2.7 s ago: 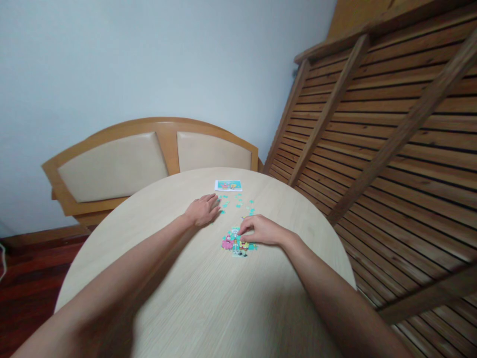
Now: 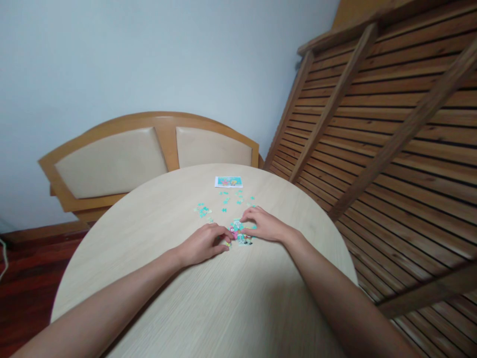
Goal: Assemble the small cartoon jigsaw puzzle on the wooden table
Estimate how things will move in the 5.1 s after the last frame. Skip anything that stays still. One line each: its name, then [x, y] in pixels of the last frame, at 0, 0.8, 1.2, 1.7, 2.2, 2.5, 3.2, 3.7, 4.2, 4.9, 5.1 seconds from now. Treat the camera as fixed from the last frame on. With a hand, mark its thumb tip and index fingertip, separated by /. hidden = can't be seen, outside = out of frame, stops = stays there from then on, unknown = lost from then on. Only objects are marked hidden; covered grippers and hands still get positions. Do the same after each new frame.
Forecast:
left hand: [228, 247]/[233, 240] [230, 250]/[231, 240] [228, 247]/[228, 241] [228, 248]/[229, 244] [232, 248]/[234, 243] [234, 247]/[235, 243] [217, 240]/[219, 232] [219, 239]/[221, 238] [220, 240]/[224, 237] [221, 228]/[224, 230] [222, 229]/[226, 231]
right hand: [241, 233]/[240, 224] [240, 234]/[240, 225] [240, 233]/[240, 225] [240, 233]/[241, 225] [239, 234]/[237, 223] [239, 236]/[235, 228] [239, 236]/[235, 226] [240, 235]/[236, 225] [240, 235]/[236, 225] [238, 243]/[234, 231] [238, 243]/[234, 232]

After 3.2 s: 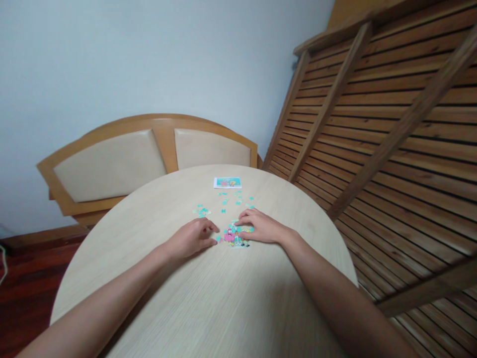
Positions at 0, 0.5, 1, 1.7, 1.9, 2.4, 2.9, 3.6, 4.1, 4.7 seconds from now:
left hand: [216, 242]/[218, 233] [218, 240]/[220, 239] [219, 242]/[223, 238] [220, 229]/[223, 231] [221, 230]/[225, 232] [224, 231]/[228, 233] [224, 232]/[227, 235] [224, 237]/[227, 239] [226, 241]/[232, 237] [220, 234]/[225, 235]
right hand: [238, 237]/[234, 227] [239, 235]/[235, 226] [239, 235]/[235, 226] [237, 243]/[233, 232] [237, 243]/[233, 232] [237, 243]/[232, 233] [237, 244]/[232, 233] [264, 211]/[260, 210] [256, 217]/[255, 216] [257, 219]/[257, 216]

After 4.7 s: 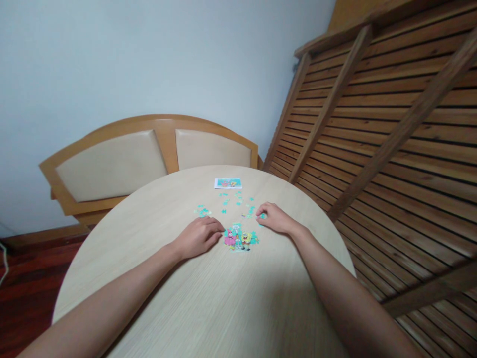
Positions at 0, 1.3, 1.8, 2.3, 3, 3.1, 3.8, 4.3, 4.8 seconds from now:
turquoise puzzle piece: [263, 216] [226, 228] [224, 233] [225, 235] [224, 235] [224, 235] hidden hidden hidden
left hand: [221, 234]/[225, 234] [225, 230]/[227, 230] [220, 231]/[226, 234] [221, 231]/[228, 233] [223, 233]/[227, 237] [223, 233]/[227, 237] [225, 238]/[226, 238] [226, 242]/[230, 242] [222, 240]/[230, 238]
right hand: [258, 219]/[257, 217] [226, 229]/[226, 227] [230, 244]/[228, 234] [230, 246]/[227, 235] [231, 246]/[227, 235] [230, 246]/[227, 235] [254, 217]/[249, 213] [248, 220]/[242, 213] [247, 222]/[247, 220]

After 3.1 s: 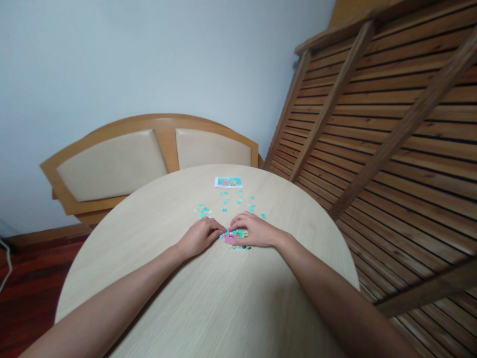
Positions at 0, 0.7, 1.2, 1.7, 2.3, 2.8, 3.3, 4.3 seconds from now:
pale multicolored puzzle piece: [244, 214] [244, 214] [244, 213] [247, 218] [247, 218] [228, 235] [228, 238] hidden
right hand: [231, 245]/[227, 235] [254, 216]/[250, 212] [248, 219]/[243, 213] [248, 222]/[247, 219] [248, 219]/[246, 218] [229, 236]/[226, 235] [229, 235]/[229, 235] [243, 232]/[239, 227]

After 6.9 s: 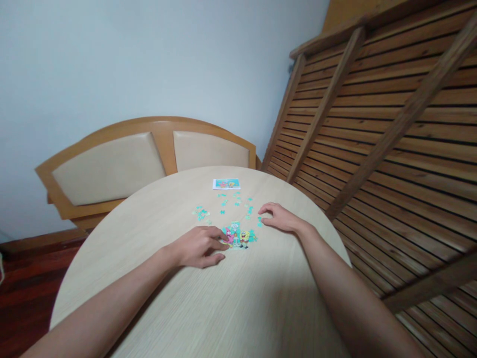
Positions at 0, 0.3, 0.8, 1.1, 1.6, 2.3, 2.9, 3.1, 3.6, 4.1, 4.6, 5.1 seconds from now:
turquoise puzzle piece: [260, 218] [261, 217] [245, 212] [225, 223] [222, 233] [223, 238] stops
bunch of turquoise puzzle pieces: [201, 214] [201, 214] [201, 214] [201, 214] [201, 214] [201, 214] [201, 214] [201, 214] [201, 214] [201, 214] [203, 214] [208, 221]
left hand: [223, 258]/[229, 253] [223, 258]/[230, 253] [227, 235]/[230, 234] [226, 225]/[225, 229] [222, 231]/[223, 233] [220, 238]/[225, 239] [221, 238]/[224, 237] [222, 241]/[223, 241] [224, 242]/[224, 243] [204, 221]/[204, 223] [200, 221]/[205, 213] [205, 226]/[212, 220]
right hand: [263, 220]/[259, 216] [264, 222]/[260, 218] [245, 215]/[243, 213] [226, 224]/[230, 224] [228, 241]/[229, 237] [232, 248]/[229, 238] stops

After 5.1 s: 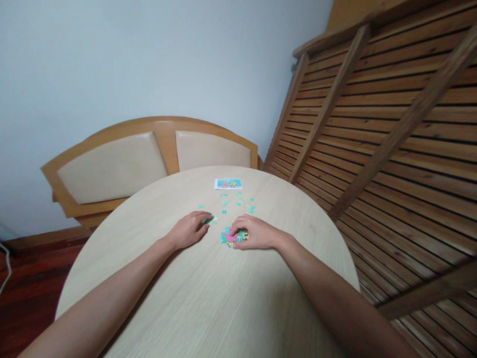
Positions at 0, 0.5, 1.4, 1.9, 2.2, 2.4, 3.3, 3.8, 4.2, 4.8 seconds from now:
left hand: [208, 226]/[214, 220] [196, 220]/[203, 209] [204, 219]/[206, 210] [206, 221]/[210, 210] [214, 222]/[218, 217] [215, 222]/[217, 218] [211, 221]/[214, 215] [212, 219]/[215, 215] [212, 220]/[213, 214] [219, 227]/[221, 219]
right hand: [234, 248]/[230, 238] [234, 248]/[231, 239] [234, 248]/[230, 238] [261, 217]/[248, 218] [260, 220]/[247, 219] [260, 221]/[247, 221] [260, 223]/[246, 223] [261, 224]/[246, 225] [257, 225]/[243, 225] [241, 228]/[235, 227]

